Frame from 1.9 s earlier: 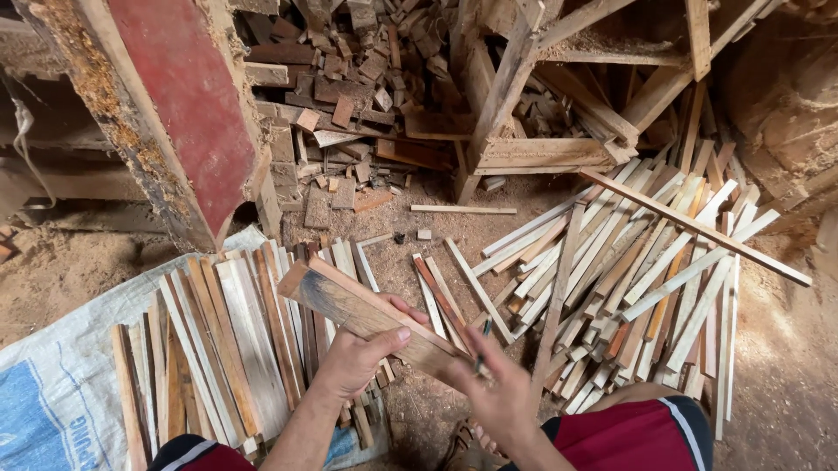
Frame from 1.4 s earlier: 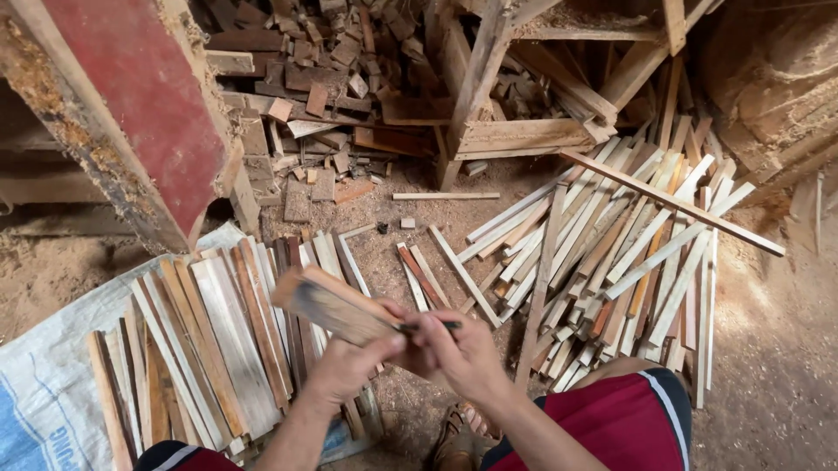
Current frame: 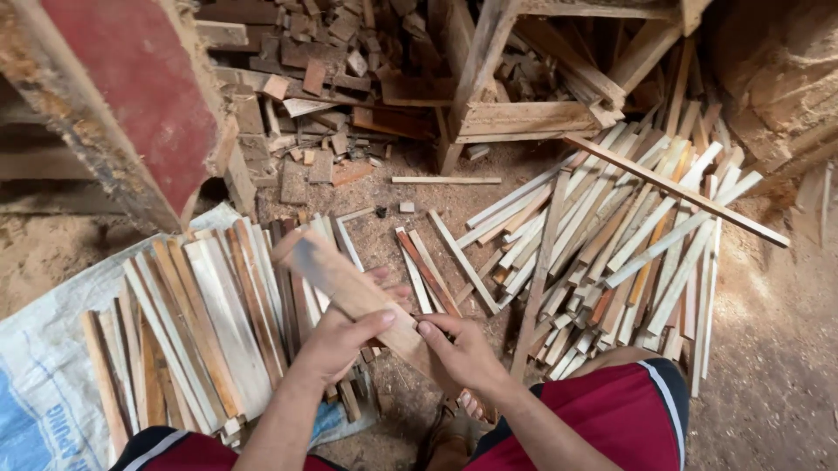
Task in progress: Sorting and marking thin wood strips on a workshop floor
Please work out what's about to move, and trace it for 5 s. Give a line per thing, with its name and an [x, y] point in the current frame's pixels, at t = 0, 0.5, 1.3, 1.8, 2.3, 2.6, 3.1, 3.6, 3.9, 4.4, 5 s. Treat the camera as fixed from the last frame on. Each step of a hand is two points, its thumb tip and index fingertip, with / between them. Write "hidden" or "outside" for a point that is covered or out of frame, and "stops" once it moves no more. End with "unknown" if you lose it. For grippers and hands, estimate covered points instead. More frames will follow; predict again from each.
wooden template board with dark stain and end block: [367, 309] [260, 339] [328, 276] [443, 278] [437, 254] [432, 245] [364, 290] [364, 293] [373, 297] [336, 287] [353, 295]
dark green marking pen: [435, 327] hidden hidden hidden hidden hidden [446, 311] [463, 315] [418, 289] [481, 325] [423, 295]
pinkish wood strip: [321, 275] [292, 277] [288, 294] stops
reddish-orange wood strip: [427, 272] [427, 272] [427, 272] [430, 271] [400, 268] [372, 269] [375, 275] [382, 280] [381, 271] [351, 271] [361, 272]
left hand: [389, 321]/[384, 268] [260, 301]/[246, 300] [327, 272]/[322, 265] [406, 304]/[399, 290] [405, 279]/[399, 266] [396, 292]/[393, 262] [420, 327]/[419, 290] [415, 323]/[415, 291] [444, 351]/[442, 323] [380, 308]/[378, 273] [412, 339]/[417, 331]
right hand: [427, 331]/[415, 327] [324, 319]/[325, 313] [349, 354]/[367, 317] [454, 326]/[466, 312] [446, 314]/[445, 297] [450, 327]/[475, 283] [419, 352]/[428, 310] [440, 337]/[452, 295] [421, 288]/[393, 281] [477, 319]/[467, 331] [414, 293]/[397, 302]

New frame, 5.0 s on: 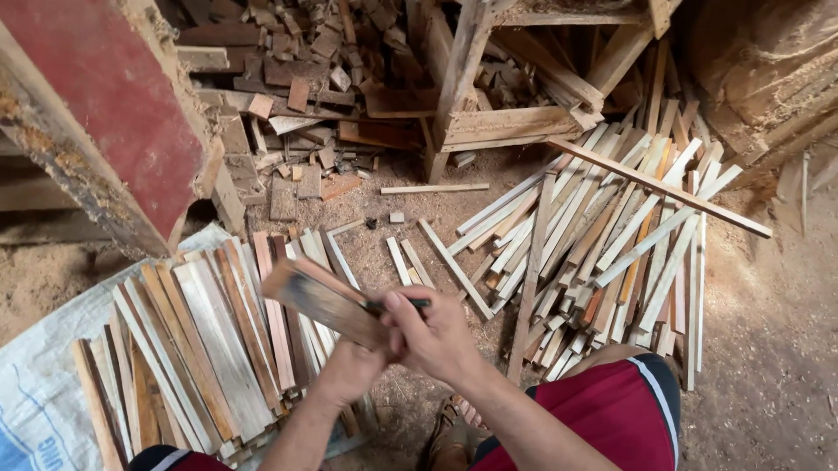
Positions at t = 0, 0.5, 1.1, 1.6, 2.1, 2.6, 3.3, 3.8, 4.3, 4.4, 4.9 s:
wooden template board with dark stain and end block: [334, 307] [334, 308] [239, 335] [296, 301] [456, 264] [464, 253] [423, 275] [349, 314] [349, 321] [346, 319] [356, 327]
dark green marking pen: [398, 304] [423, 321] hidden hidden hidden hidden [467, 319] [434, 327] [439, 332] [438, 331] [423, 313]
reddish-orange wood strip: [338, 284] [334, 283] [271, 305] [280, 299] stops
pale cream wood strip: [456, 268] [456, 268] [456, 268] [456, 268] [442, 260] [450, 249] [352, 294] [359, 298] [359, 304] [354, 301] [362, 308]
left hand: [395, 348]/[400, 340] [373, 335]/[378, 288] [247, 321]/[242, 323] [296, 285]/[308, 285] [426, 315]/[408, 297] [417, 315]/[414, 303] [372, 305]/[373, 289] [408, 345]/[410, 313] [399, 343]/[402, 312] [396, 343]/[400, 313] [415, 352]/[417, 340]
right hand: [388, 303]/[372, 312] [417, 331]/[408, 309] [288, 332]/[286, 325] [298, 349]/[323, 323] [462, 304]/[473, 284] [476, 302]/[486, 271] [439, 339]/[452, 299] [414, 368]/[414, 322] [421, 370]/[422, 329] [423, 366]/[421, 327] [426, 313]/[402, 301]

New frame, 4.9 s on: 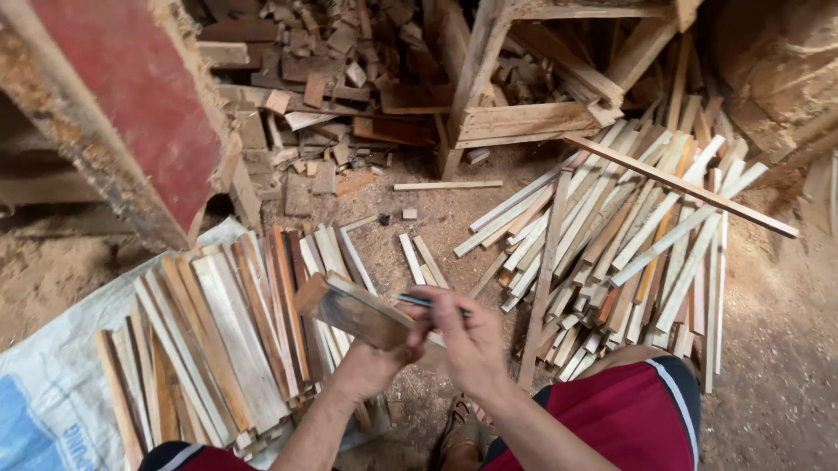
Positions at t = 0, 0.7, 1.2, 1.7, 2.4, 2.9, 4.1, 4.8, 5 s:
wooden template board with dark stain and end block: [364, 318] [341, 307] [327, 305] [333, 305] [255, 335] [230, 338] [394, 311] [395, 290] [399, 267]
dark green marking pen: [432, 305] [471, 309] [436, 311] [413, 316] [385, 323] [311, 338] hidden hidden hidden
pale cream wood strip: [371, 300] [350, 292] [332, 288] [340, 288] [331, 284] hidden hidden hidden hidden
light tan wood strip: [432, 264] [432, 264] [432, 264] [432, 264] [432, 264] [432, 264] [448, 281] [362, 262] [367, 258]
left hand: [423, 345]/[425, 332] [391, 320]/[385, 297] [382, 324]/[386, 296] [372, 318]/[373, 281] [259, 313]/[247, 297] [235, 311]/[233, 315] [394, 298]/[390, 265] [384, 277]/[394, 263] [386, 289]/[394, 276]
right hand: [435, 305]/[411, 293] [470, 302]/[454, 307] [431, 307]/[422, 326] [444, 323]/[436, 313] [364, 327]/[368, 320] [288, 338]/[292, 332] [453, 326]/[456, 323] [427, 334]/[416, 342] [440, 321]/[432, 314]

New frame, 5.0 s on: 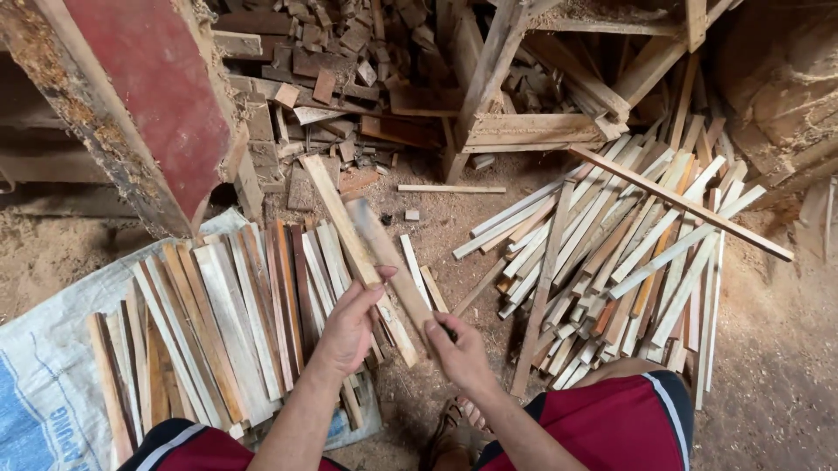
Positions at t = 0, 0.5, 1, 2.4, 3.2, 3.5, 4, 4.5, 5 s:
wooden template board with dark stain and end block: [393, 272] [399, 272] [360, 294] [364, 312] [355, 299] [332, 289] [356, 310] [302, 287] [302, 326]
dark green marking pen: hidden hidden [441, 319] [405, 294] [415, 286] [410, 294] [405, 291] [486, 320] [404, 322]
light tan wood strip: [360, 262] [355, 280] [369, 279] [374, 292] [364, 276] [345, 271] [360, 279] [322, 274] [369, 290]
left hand: [378, 293]/[387, 281] [384, 307]/[385, 296] [404, 327]/[404, 292] [427, 364]/[420, 353] [432, 353]/[422, 325] [398, 333]/[403, 296] [417, 357]/[414, 331] [355, 302]/[350, 274] [312, 324]/[296, 293]
right hand: [431, 328]/[423, 320] [426, 339]/[442, 306] [415, 358]/[428, 318] [398, 293]/[378, 288] [402, 287]/[378, 281] [400, 290]/[381, 298] [391, 289]/[376, 290] [474, 313]/[461, 314] [388, 322]/[388, 316]

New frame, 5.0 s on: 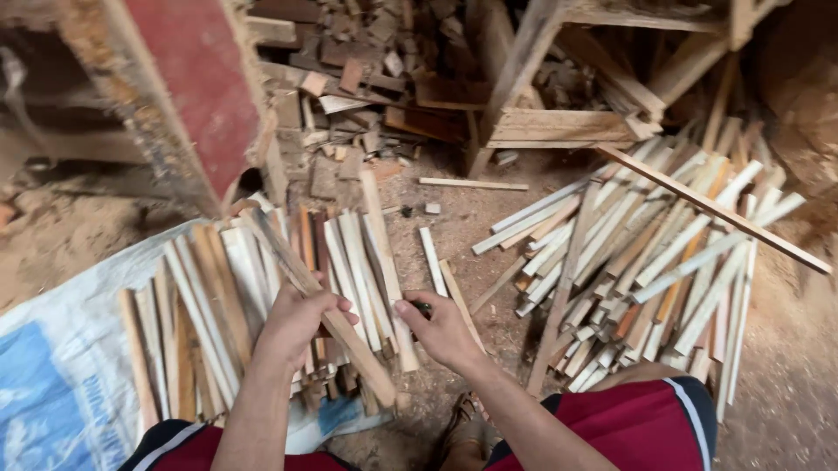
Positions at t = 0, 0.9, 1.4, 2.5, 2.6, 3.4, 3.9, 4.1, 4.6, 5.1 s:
wooden template board with dark stain and end block: [321, 305] [345, 301] [402, 298] [419, 289] [421, 288] [439, 249] [383, 286] [384, 291] [390, 295] [361, 289]
dark green marking pen: [420, 307] hidden hidden hidden hidden hidden [466, 306] [470, 310] [465, 310] [459, 311]
light tan wood strip: [389, 272] [303, 286] stops
yellowish tan wood strip: [461, 304] [461, 304] [465, 299] [421, 282] [421, 282] [390, 283] [392, 271] [394, 274] [409, 286] [380, 272]
left hand: [331, 303]/[316, 273] [356, 288]/[349, 277] [395, 292]/[393, 275] [407, 280]/[425, 273] [408, 282]/[426, 272] [419, 286]/[427, 282] [443, 324]/[446, 296] [438, 321]/[441, 294] [439, 326]/[444, 303] [427, 322]/[434, 294]
right hand: [404, 307]/[404, 301] [407, 304]/[408, 296] [465, 341]/[474, 333] [440, 319]/[419, 328] [445, 318]/[424, 327] [458, 325]/[479, 287] [441, 343]/[450, 305] [444, 349]/[453, 308] [477, 318]/[480, 287] [452, 306]/[433, 308]

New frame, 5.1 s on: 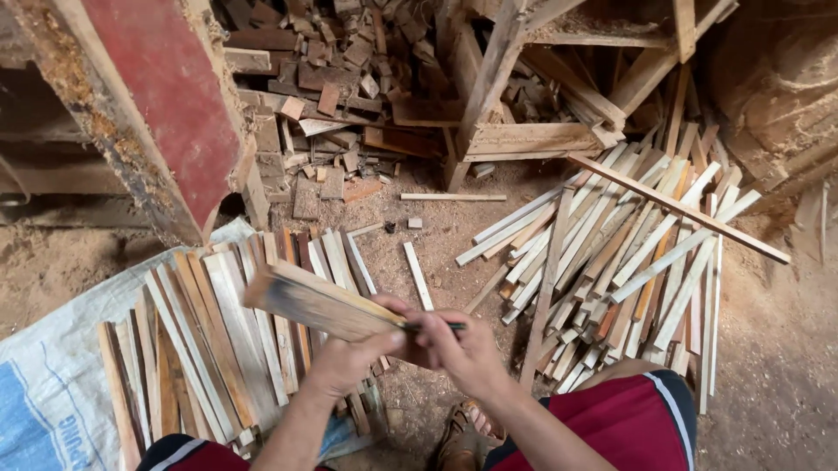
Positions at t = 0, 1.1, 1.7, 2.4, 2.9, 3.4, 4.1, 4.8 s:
wooden template board with dark stain and end block: [334, 311] [327, 316] [341, 330] [260, 327] [354, 319] [370, 319] [382, 306] [419, 293]
dark green marking pen: [433, 326] [451, 334] [432, 325] hidden hidden hidden [415, 344] hidden
yellowish tan wood strip: [343, 294] [335, 301] [342, 284] [263, 297] [263, 297] hidden hidden hidden
white wood strip: [418, 277] [418, 277] [418, 277] [418, 277] [418, 277] [429, 281] [400, 242] [471, 195]
left hand: [403, 339]/[407, 311] [379, 336]/[383, 301] [368, 328]/[348, 302] [259, 303]/[263, 311] [354, 300]/[357, 298] [374, 309]/[367, 286] [387, 276]/[395, 285] [425, 286]/[408, 259]
right hand: [426, 322]/[408, 325] [443, 332]/[432, 344] [415, 320]/[409, 318] [314, 341]/[314, 339] [428, 328]/[431, 317] [429, 352]/[435, 342] [403, 349]/[399, 342] [474, 243]/[470, 244]

